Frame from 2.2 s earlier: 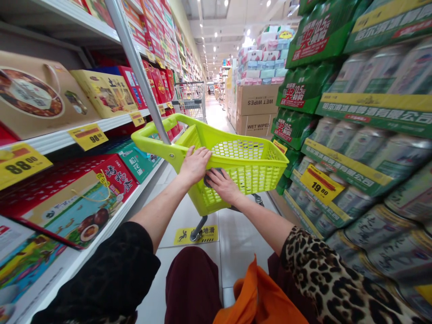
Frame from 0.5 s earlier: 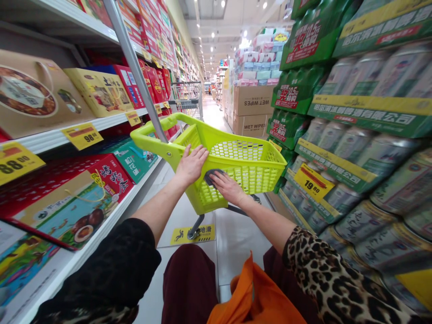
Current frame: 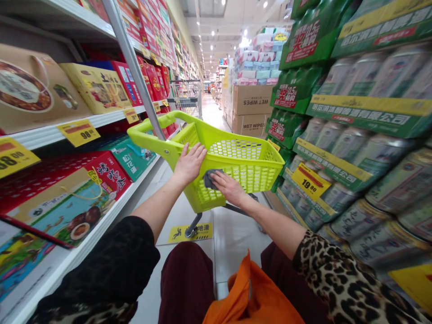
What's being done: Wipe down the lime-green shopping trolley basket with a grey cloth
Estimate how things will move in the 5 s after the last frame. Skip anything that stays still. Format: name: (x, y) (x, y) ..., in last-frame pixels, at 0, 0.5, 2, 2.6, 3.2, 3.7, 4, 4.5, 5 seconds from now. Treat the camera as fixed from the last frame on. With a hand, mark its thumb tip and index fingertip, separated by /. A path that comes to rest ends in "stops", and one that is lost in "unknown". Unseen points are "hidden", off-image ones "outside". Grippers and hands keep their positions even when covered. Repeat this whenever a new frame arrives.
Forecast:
grey cloth: (212, 178) (214, 183) (224, 186) (227, 173) (234, 177) (227, 182) (234, 184) (242, 170) (247, 180)
left hand: (199, 161)/(209, 151) (199, 160)/(209, 150) (224, 187)/(224, 186) (210, 172)/(219, 160) (225, 170)/(232, 160) (230, 174)/(228, 174) (235, 174)/(237, 178) (223, 171)/(231, 159) (223, 170)/(230, 160)
right hand: (218, 186)/(211, 182) (220, 194)/(213, 190) (223, 201)/(220, 186) (226, 180)/(218, 176) (236, 181)/(229, 175) (228, 196)/(227, 177) (238, 189)/(231, 178) (240, 176)/(232, 170) (249, 183)/(242, 177)

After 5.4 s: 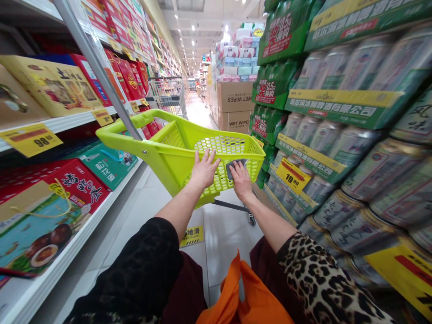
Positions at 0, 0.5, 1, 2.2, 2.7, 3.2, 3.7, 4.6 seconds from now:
grey cloth: (234, 168) (242, 175) (248, 170) (226, 187) (230, 185) (264, 164) (252, 170) (245, 181)
left hand: (211, 172)/(220, 160) (210, 174)/(219, 161) (210, 176)/(219, 161) (226, 187)/(225, 178) (235, 181)/(235, 176) (221, 170)/(227, 156) (212, 168)/(219, 155) (212, 171)/(219, 156)
right hand: (235, 175)/(229, 166) (246, 181)/(240, 171) (248, 178)/(248, 167) (228, 192)/(228, 176) (229, 190)/(228, 175) (263, 173)/(266, 157) (252, 181)/(249, 167) (245, 187)/(249, 171)

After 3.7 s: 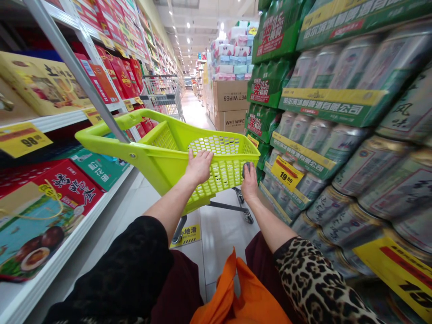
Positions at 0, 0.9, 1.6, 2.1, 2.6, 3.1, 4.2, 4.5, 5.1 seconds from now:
grey cloth: (247, 168) (240, 179) (236, 176) (228, 165) (227, 179) (213, 173) (195, 184) (176, 167) (177, 190)
left hand: (207, 167)/(213, 154) (206, 170)/(214, 155) (205, 169)/(213, 154) (197, 176)/(209, 165) (192, 184)/(203, 173) (183, 192)/(194, 178) (167, 207)/(177, 191) (160, 206)/(167, 188) (151, 213)/(158, 192)
right hand: (248, 179)/(244, 165) (240, 185)/(244, 169) (237, 185)/(233, 172) (232, 173)/(224, 163) (231, 187)/(221, 179) (213, 182)/(204, 177) (196, 193)/(186, 190) (178, 178)/(166, 173) (178, 198)/(167, 196)

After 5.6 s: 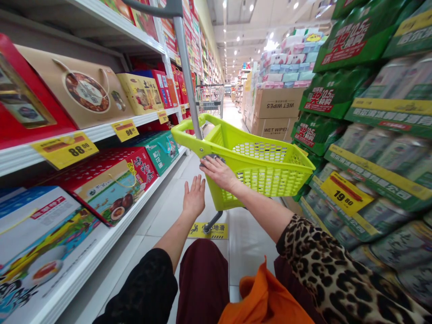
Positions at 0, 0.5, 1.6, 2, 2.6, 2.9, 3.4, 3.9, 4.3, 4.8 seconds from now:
grey cloth: (209, 161) (221, 172) (245, 167) (248, 175) (262, 171) (263, 180) (276, 174) (276, 186) (297, 173) (292, 183)
left hand: (199, 196)/(204, 179) (203, 196)/(207, 179) (222, 193)/(225, 176) (229, 193)/(233, 177) (243, 193)/(246, 176) (243, 193)/(247, 176) (250, 193)/(255, 177) (254, 195)/(259, 178) (261, 196)/(266, 178) (263, 194)/(268, 177)
right hand: (208, 172)/(200, 168) (220, 181)/(211, 177) (246, 178)/(238, 169) (244, 188)/(238, 179) (262, 178)/(255, 169) (260, 189)/(252, 181) (278, 183)/(269, 174) (278, 195)/(268, 186) (300, 181)/(291, 169) (293, 193)/(285, 182)

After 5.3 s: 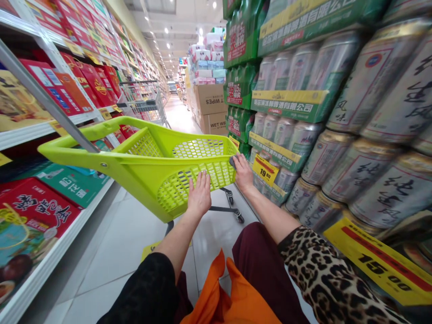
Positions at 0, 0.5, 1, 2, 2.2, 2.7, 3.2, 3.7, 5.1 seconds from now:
grey cloth: (234, 161) (228, 180) (225, 155) (190, 156) (174, 159) (183, 159) (180, 152) (144, 153) (153, 174)
lime-green shopping trolley: (171, 164) (171, 164) (171, 164) (166, 164) (166, 164) (164, 166) (170, 159) (164, 158) (161, 161)
right hand: (237, 168)/(232, 158) (230, 187)/(222, 179) (230, 162)/(223, 150) (191, 164)/(187, 150) (177, 169)/(168, 154) (188, 163)/(180, 153) (185, 156)/(178, 145) (147, 161)/(136, 148) (154, 186)/(142, 177)

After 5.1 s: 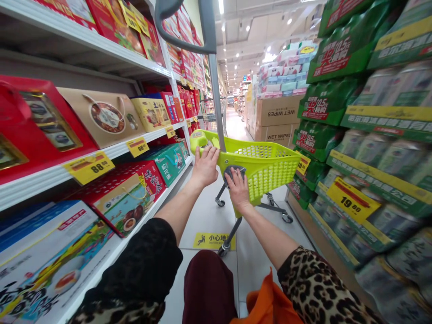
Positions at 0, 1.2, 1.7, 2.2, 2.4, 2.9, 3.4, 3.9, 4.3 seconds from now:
grey cloth: (232, 173) (232, 175) (228, 157) (224, 161) (224, 162) (228, 169) (227, 166) (225, 156) (228, 164)
left hand: (215, 168)/(220, 150) (234, 179)/(233, 174) (214, 168)/(217, 152) (212, 165)/(214, 149) stops
right hand: (231, 183)/(224, 174) (230, 180)/(233, 165) (230, 163)/(224, 153) (225, 171)/(218, 162) (225, 169)/(219, 159) (229, 178)/(221, 169) (227, 177)/(220, 167) (229, 163)/(222, 152) (231, 172)/(224, 161)

